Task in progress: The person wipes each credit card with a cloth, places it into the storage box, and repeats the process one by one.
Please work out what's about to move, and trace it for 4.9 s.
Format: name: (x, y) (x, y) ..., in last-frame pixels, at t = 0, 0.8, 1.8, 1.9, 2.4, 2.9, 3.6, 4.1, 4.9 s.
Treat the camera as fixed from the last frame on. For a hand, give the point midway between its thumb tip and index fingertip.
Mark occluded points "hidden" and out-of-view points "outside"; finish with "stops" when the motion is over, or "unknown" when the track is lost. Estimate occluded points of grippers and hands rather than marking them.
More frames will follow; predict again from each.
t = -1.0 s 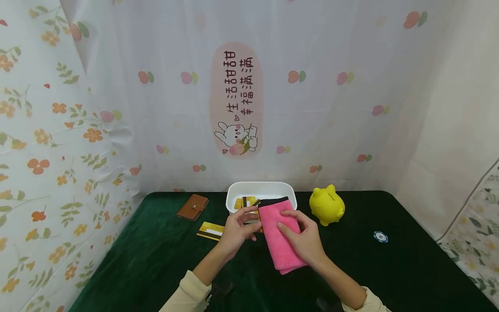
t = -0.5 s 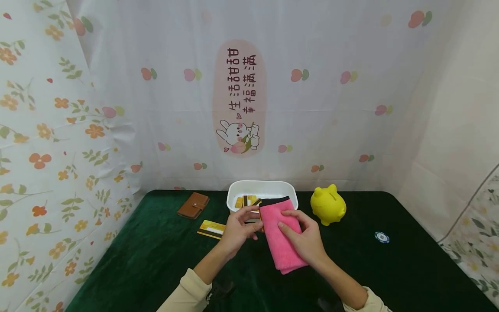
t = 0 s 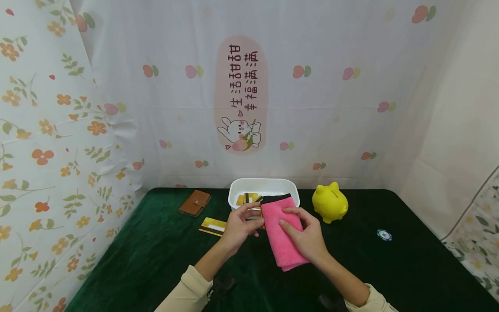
pink cloth with black edge: (283, 232) (283, 232) (283, 233) (283, 232) (283, 231) (286, 228) (290, 224) (292, 222) (300, 221)
yellow credit card: (263, 218) hidden hidden hidden (263, 217) (263, 216) (267, 213) (266, 212) (267, 208)
right hand: (285, 217) (285, 216) (284, 218) (284, 218) (284, 217) (286, 215) (291, 212) (293, 210) (301, 208)

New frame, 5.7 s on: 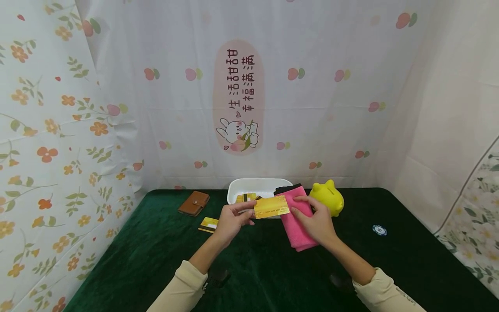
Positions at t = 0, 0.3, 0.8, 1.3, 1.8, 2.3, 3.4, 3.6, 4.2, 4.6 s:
pink cloth with black edge: (298, 218) (296, 219) (296, 219) (297, 217) (302, 210) (290, 215) (275, 221) (276, 220) (279, 221) (281, 219)
yellow credit card: (271, 207) (270, 205) (270, 208) (269, 207) (264, 205) (261, 206) (253, 208) stops
right hand: (296, 205) (295, 205) (294, 206) (296, 204) (304, 197) (292, 202) (276, 208) (276, 209) (279, 208) (281, 206)

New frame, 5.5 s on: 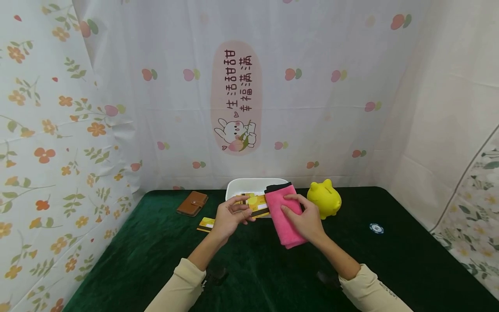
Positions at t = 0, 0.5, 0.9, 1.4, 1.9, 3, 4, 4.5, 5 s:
pink cloth with black edge: (286, 216) (290, 215) (292, 215) (294, 217) (296, 217) (291, 220) (291, 224) stops
yellow credit card: (258, 205) (258, 201) (255, 197) (255, 196) (258, 190) (252, 200) stops
left hand: (252, 204) (249, 200) (246, 195) (248, 193) (252, 190) (233, 202) (214, 223) (208, 224) (208, 226)
right hand: (286, 203) (291, 201) (293, 202) (294, 203) (296, 204) (290, 207) (290, 211) stops

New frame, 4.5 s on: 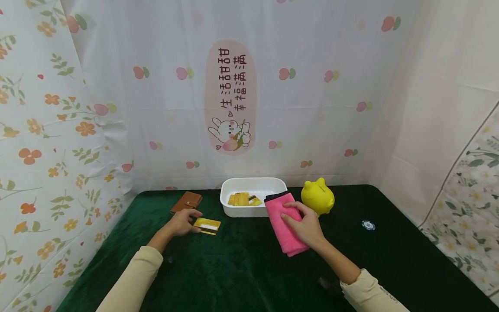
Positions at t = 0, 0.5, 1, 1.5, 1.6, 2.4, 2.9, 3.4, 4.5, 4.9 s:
yellow credit card: (207, 226) (207, 227) (210, 230) (216, 234) (216, 234) (240, 222) (260, 215) (260, 217) (263, 220) (258, 218)
left hand: (203, 225) (202, 226) (205, 229) (209, 227) (209, 227) (232, 217) (251, 211) (252, 213) stops

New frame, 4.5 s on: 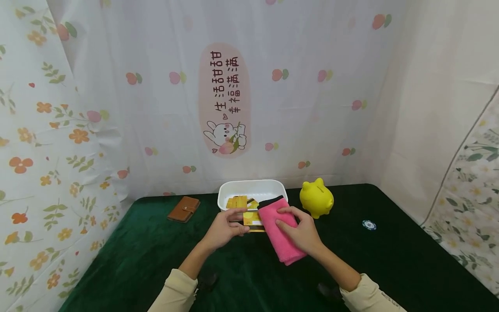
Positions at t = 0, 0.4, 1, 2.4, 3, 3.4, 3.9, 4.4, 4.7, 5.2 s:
pink cloth with black edge: (281, 231) (280, 230) (279, 229) (272, 226) (277, 224) (280, 222) (284, 220) stops
yellow credit card: (253, 222) (252, 220) (251, 217) hidden (253, 212) (254, 211) (254, 211) (254, 207) stops
left hand: (251, 219) (251, 218) (252, 217) (255, 212) (256, 212) (254, 212) (250, 211) (247, 208) stops
right hand: (281, 217) (279, 218) (278, 217) (270, 214) (276, 212) (279, 210) (282, 208) stops

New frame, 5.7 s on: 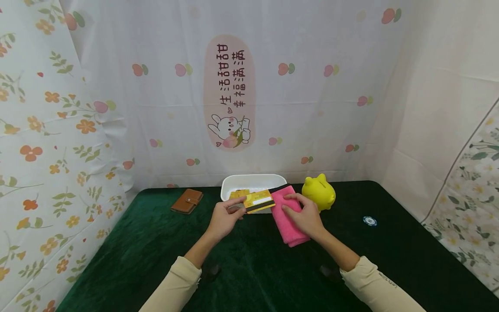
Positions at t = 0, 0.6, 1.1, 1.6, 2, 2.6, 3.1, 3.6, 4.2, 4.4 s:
pink cloth with black edge: (290, 215) (286, 216) (285, 216) (282, 216) (275, 220) (270, 221) (272, 219) (275, 216) (278, 212) (279, 211)
yellow credit card: (259, 201) (253, 204) (255, 209) (254, 211) (250, 210) (249, 214) (251, 212) (250, 206) (251, 204) (250, 202)
right hand: (286, 202) (285, 204) (284, 203) (281, 203) (274, 207) (268, 208) (270, 207) (274, 203) (277, 200) (278, 200)

